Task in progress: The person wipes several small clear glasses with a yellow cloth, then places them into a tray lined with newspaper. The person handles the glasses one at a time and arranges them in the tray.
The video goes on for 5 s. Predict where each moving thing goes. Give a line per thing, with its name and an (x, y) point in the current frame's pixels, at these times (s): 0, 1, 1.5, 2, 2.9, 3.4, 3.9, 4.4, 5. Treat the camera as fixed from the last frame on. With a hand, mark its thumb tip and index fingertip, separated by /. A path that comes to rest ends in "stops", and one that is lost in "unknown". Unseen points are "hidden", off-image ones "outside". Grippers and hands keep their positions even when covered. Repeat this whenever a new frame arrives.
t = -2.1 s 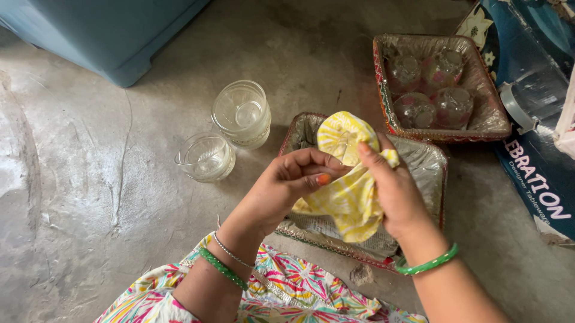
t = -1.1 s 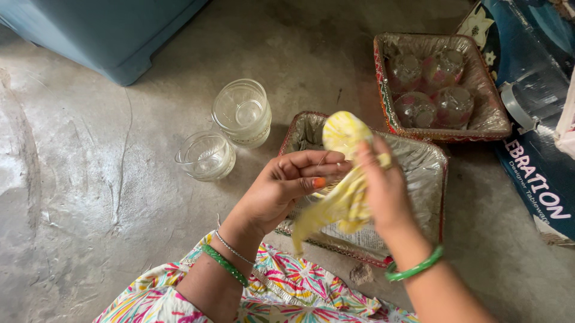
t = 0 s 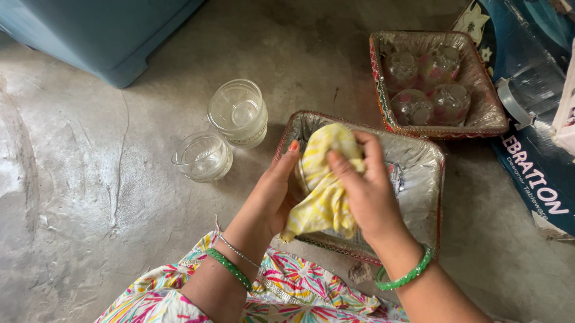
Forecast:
yellow patterned cloth: (325, 181) (323, 179) (317, 179) (335, 181) (330, 149) (348, 188) (368, 158) (348, 179) (344, 178)
small clear glass cup: (314, 169) (316, 165) (309, 165) (325, 158) (313, 167) (331, 154) (314, 158) (334, 166) (200, 108)
left hand: (294, 145)/(316, 148) (307, 156)/(315, 142) (293, 143)/(309, 140) (312, 149)/(319, 149) (294, 145)/(323, 156) (306, 150)/(314, 137) (299, 152)/(297, 150) (325, 181)/(331, 171) (219, 122)/(210, 106)
right hand: (336, 153)/(338, 138) (315, 179)/(318, 166) (310, 190)/(311, 165) (336, 165)/(327, 149) (322, 201)/(322, 161) (342, 173)/(343, 153) (358, 150)/(364, 132) (337, 183)/(343, 142) (335, 167)/(342, 143)

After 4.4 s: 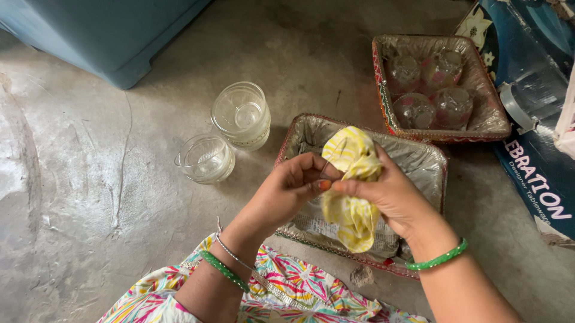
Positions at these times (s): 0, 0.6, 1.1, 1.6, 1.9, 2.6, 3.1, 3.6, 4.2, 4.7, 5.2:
yellow patterned cloth: (352, 181) (349, 180) (354, 179) (380, 170) (374, 175) (367, 177) (320, 179) (338, 181) (373, 197) (345, 146) (353, 188)
small clear glass cup: (340, 169) (207, 109) (209, 147) (198, 151) stops
small clear glass cup: (322, 196) (322, 196) (322, 196) (322, 196) (329, 194) (333, 161) (326, 173) (341, 165) (351, 161) (325, 161) (339, 178)
left hand: (330, 183)/(336, 173) (225, 123)/(215, 107) (202, 142)/(206, 136) (269, 142)/(267, 129) (330, 223)/(338, 171) (345, 179)/(334, 136) (309, 150)/(335, 167) (323, 159)/(336, 147) (319, 158)/(332, 160) (314, 161)/(322, 153) (333, 193)/(349, 166)
right hand: (342, 185)/(347, 144) (340, 169)/(347, 145) (347, 165)/(353, 142) (370, 155)/(383, 133) (365, 162)/(377, 137) (397, 137)/(371, 140) (300, 196)/(316, 190) (325, 205)/(327, 167) (364, 164)/(353, 161) (340, 167)/(333, 147) (361, 152)/(348, 147)

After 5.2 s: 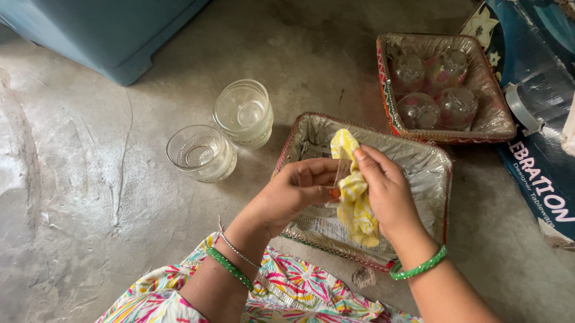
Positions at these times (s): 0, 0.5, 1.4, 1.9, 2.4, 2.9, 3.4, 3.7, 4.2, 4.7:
yellow patterned cloth: (353, 188) (353, 179) (350, 184) (348, 184) (341, 161) (341, 163) (337, 168) (341, 155) (361, 197) (346, 184)
small clear glass cup: (340, 179) (334, 167) (336, 165) (334, 164) (330, 164) (332, 169) (331, 168) (330, 167) (353, 168) (335, 159)
left hand: (333, 194)/(350, 166) (319, 169)/(334, 150) (319, 166)/(334, 148) (318, 166)/(332, 148) (319, 163)/(329, 145) (325, 167)/(331, 149) (329, 167)/(333, 150) (322, 165)/(329, 153) (330, 172)/(344, 156) (314, 164)/(324, 145)
right hand: (362, 153)/(348, 148) (355, 160)/(345, 140) (355, 156)/(344, 142) (352, 156)/(346, 141) (339, 162)/(337, 145) (325, 172)/(333, 167) (332, 166)/(331, 167) (337, 161)/(335, 147) (388, 139)/(363, 141) (358, 158)/(354, 142)

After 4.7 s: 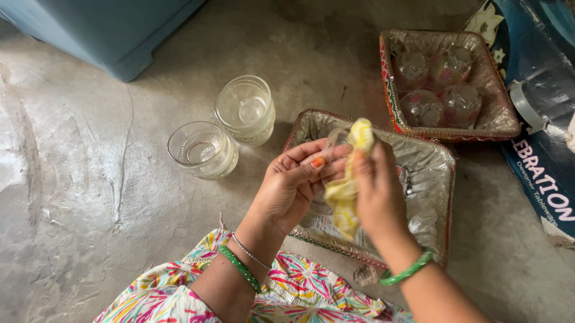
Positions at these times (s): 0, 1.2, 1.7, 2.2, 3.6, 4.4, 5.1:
yellow patterned cloth: (349, 181) (327, 154) (308, 159) (327, 193) (341, 188) (343, 185) (383, 172)
small clear glass cup: (338, 156) (318, 168) (302, 174) (324, 147) (193, 145) (201, 143) (198, 145)
left hand: (316, 161)/(327, 143) (299, 139)/(323, 136) (283, 136)/(313, 145) (322, 159)/(312, 121) (202, 145)/(198, 137) (222, 146)/(214, 133) (330, 223)/(344, 182)
right hand: (361, 155)/(357, 140) (321, 192)/(317, 172) (304, 209)/(296, 182) (329, 171)/(320, 165) (333, 174)/(330, 165) (340, 172)/(340, 163) (385, 149)/(388, 141)

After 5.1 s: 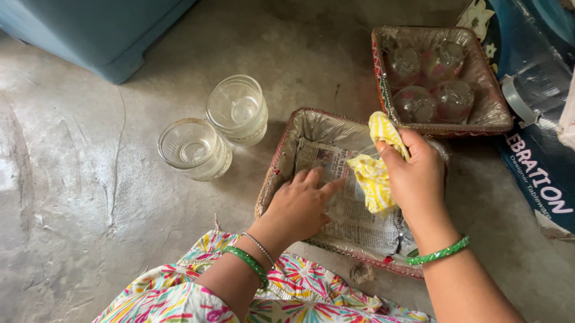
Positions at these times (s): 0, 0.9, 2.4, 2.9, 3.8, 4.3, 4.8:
yellow patterned cloth: (377, 169) (345, 161) (319, 151) (311, 159) (350, 177) (314, 140) (334, 168)
small clear glass cup: (314, 196) (327, 160) (310, 161) (304, 167) (320, 165) (308, 163) (327, 163)
left hand: (326, 221)/(339, 180) (331, 178)/(318, 136) (290, 135)/(315, 145) (286, 132)/(317, 133) (298, 140)/(309, 150) (305, 162)/(313, 145) (314, 181)/(329, 155)
right hand: (379, 145)/(382, 137) (375, 136)/(338, 138) (306, 186)/(314, 166) (298, 202)/(303, 178) (354, 175)/(351, 144) (310, 202)/(308, 156) (325, 194)/(336, 130)

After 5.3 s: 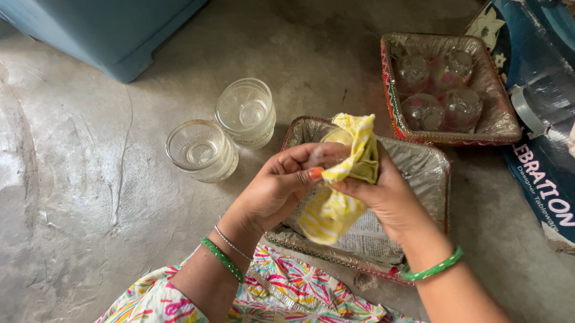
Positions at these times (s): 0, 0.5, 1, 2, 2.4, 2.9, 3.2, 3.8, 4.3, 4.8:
yellow patterned cloth: (343, 179) (342, 160) (328, 150) (365, 166) (338, 161) (336, 176) (325, 179) (325, 171) (329, 178) (335, 179)
small clear glass cup: (334, 156) (319, 151) (323, 166) (336, 175) (329, 170) (326, 151) (320, 169) (300, 140) (176, 117) (194, 138)
left hand: (317, 172)/(335, 149) (304, 155)/(318, 131) (327, 176)/(340, 160) (325, 174)/(337, 161) (321, 166)/(333, 155) (305, 141)/(320, 134) (313, 148)/(330, 150) (289, 147)/(287, 122) (137, 107)/(155, 106) (169, 127)/(176, 128)
right hand: (338, 184)/(346, 141) (339, 187)/(352, 136) (330, 205)/(325, 156) (355, 172)/(361, 142) (316, 198)/(340, 142) (327, 180)/(341, 153) (323, 205)/(327, 177) (337, 196)/(333, 166) (343, 189)/(345, 158) (345, 181)/(352, 159)

